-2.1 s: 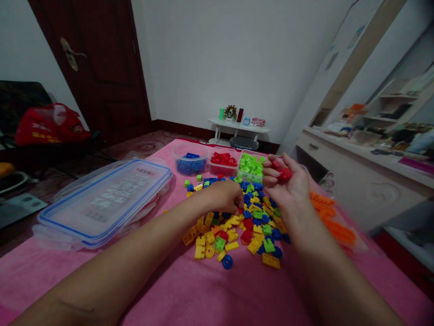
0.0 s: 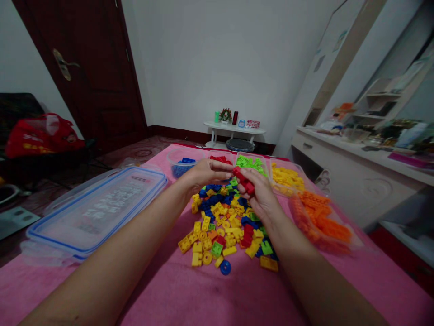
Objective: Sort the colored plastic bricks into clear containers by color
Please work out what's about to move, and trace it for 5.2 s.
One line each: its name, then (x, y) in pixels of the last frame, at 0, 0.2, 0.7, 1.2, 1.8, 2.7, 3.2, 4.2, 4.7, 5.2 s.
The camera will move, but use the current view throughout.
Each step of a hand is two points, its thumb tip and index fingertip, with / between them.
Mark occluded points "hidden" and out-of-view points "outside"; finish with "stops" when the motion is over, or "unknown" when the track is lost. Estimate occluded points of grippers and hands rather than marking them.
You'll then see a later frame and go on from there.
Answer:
left hand: (234, 178)/(236, 169) (234, 172)/(235, 169) (217, 153)/(217, 154) (210, 151)/(212, 150) (216, 183)/(221, 179) (221, 179)/(223, 176) (230, 180)/(229, 178) (246, 188)/(241, 189) (216, 162)/(220, 169) (215, 168)/(219, 171)
right hand: (242, 170)/(242, 173) (249, 167)/(246, 171) (233, 176)/(235, 180) unknown

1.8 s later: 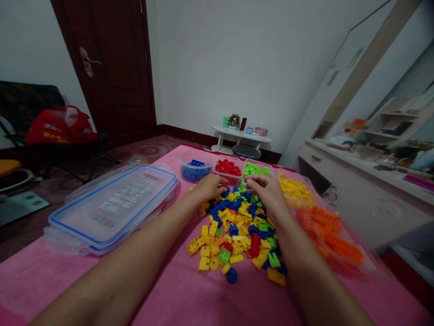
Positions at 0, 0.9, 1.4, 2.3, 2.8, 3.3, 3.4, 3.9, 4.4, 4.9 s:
handful of red bricks: hidden hidden hidden hidden hidden (226, 181) (225, 184) (236, 196) hidden hidden
left hand: (225, 189)/(230, 185) (230, 185)/(232, 182) (240, 186)/(239, 185) (259, 197)/(252, 197) (228, 168)/(231, 175) (226, 174)/(230, 177) (228, 176)/(234, 178) (240, 183)/(245, 189) (242, 151)/(239, 152) (232, 208)/(233, 203)
right hand: (247, 180)/(246, 179) (263, 173)/(260, 174) (257, 191)/(253, 190) (252, 191)/(248, 188) (245, 211)/(240, 205) (237, 239)/(231, 236) (242, 233)/(238, 231) (264, 175)/(262, 169) (268, 183)/(266, 180) (259, 212)/(259, 209)

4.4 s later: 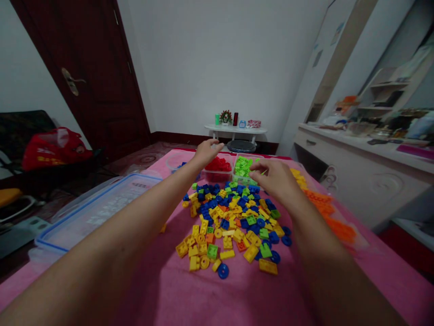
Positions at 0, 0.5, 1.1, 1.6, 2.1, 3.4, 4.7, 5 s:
left hand: (224, 146)/(223, 147) (221, 205)/(223, 199) (225, 207)/(231, 200) (229, 173)/(234, 180) (210, 193)/(212, 192) (224, 167)/(226, 172) (197, 218)/(199, 215) (199, 211)/(197, 210)
right hand: (251, 174)/(249, 171) (247, 204)/(248, 202) (248, 202)/(245, 199) (229, 178)/(229, 171) (229, 205)/(225, 200) (232, 170)/(227, 169) (238, 206)/(237, 199) (236, 202)/(235, 195)

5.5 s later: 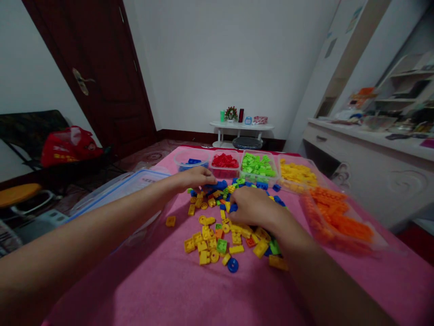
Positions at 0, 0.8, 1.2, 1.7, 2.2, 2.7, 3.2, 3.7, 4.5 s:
handful of blue bricks: (216, 187) (206, 151) hidden hidden hidden hidden hidden hidden hidden
pile of mixed colored bricks: (234, 223) (234, 223) (234, 223) (242, 211) (237, 222) (231, 222) stops
left hand: (219, 183)/(216, 186) (212, 146)/(214, 150) (221, 158)/(222, 156) (292, 270)/(301, 241) (232, 210)/(238, 212) (220, 186)/(226, 182) (212, 198)/(219, 192) (205, 199)/(214, 197) (233, 163)/(244, 179)
right hand: (232, 211)/(234, 205) (247, 163)/(247, 160) (266, 178)/(266, 175) (280, 202)/(271, 194) (274, 201)/(268, 195) (249, 182)/(244, 176) (246, 183)/(241, 176) (244, 186)/(238, 179) (239, 172)/(235, 163)

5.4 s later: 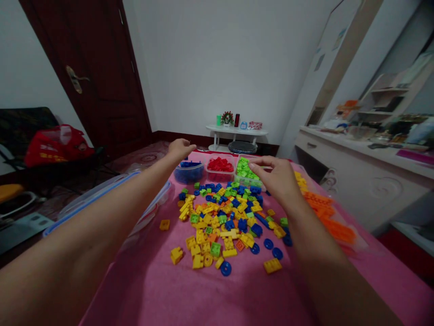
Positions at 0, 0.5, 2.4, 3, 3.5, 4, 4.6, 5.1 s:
handful of yellow bricks: hidden hidden (237, 178) (242, 188) (256, 183) hidden hidden hidden
left hand: (196, 144)/(194, 143) (224, 194)/(230, 188) (209, 193)/(210, 192) (251, 186)/(253, 172) (248, 179)/(249, 170) (255, 207)/(258, 194) (240, 217)/(254, 220) (233, 197)/(242, 199)
right hand: (251, 165)/(248, 165) (239, 194)/(235, 190) (234, 174)/(233, 172) (247, 174)/(239, 176) (260, 164)/(257, 171) (282, 156)/(283, 155) (271, 206)/(271, 205) (247, 196)/(244, 189)

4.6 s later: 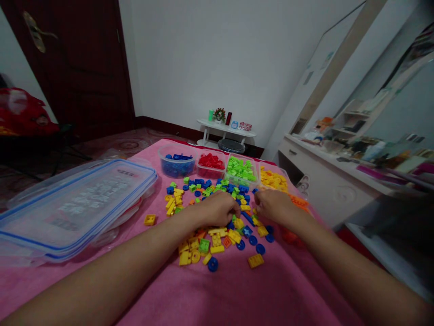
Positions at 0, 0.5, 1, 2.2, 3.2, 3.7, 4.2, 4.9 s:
left hand: (229, 214)/(241, 218) (225, 195)/(233, 198) (229, 187)/(226, 192) (252, 151)/(252, 151) (248, 219)/(252, 208) (249, 223)/(253, 210) (248, 225)/(254, 220) (216, 191)/(221, 185)
right hand: (258, 205)/(257, 205) (236, 195)/(233, 188) (241, 190)/(237, 183) (290, 150)/(287, 148) (284, 171)/(283, 170) (301, 204)/(294, 196) (271, 187)/(266, 188) (238, 191)/(233, 189)

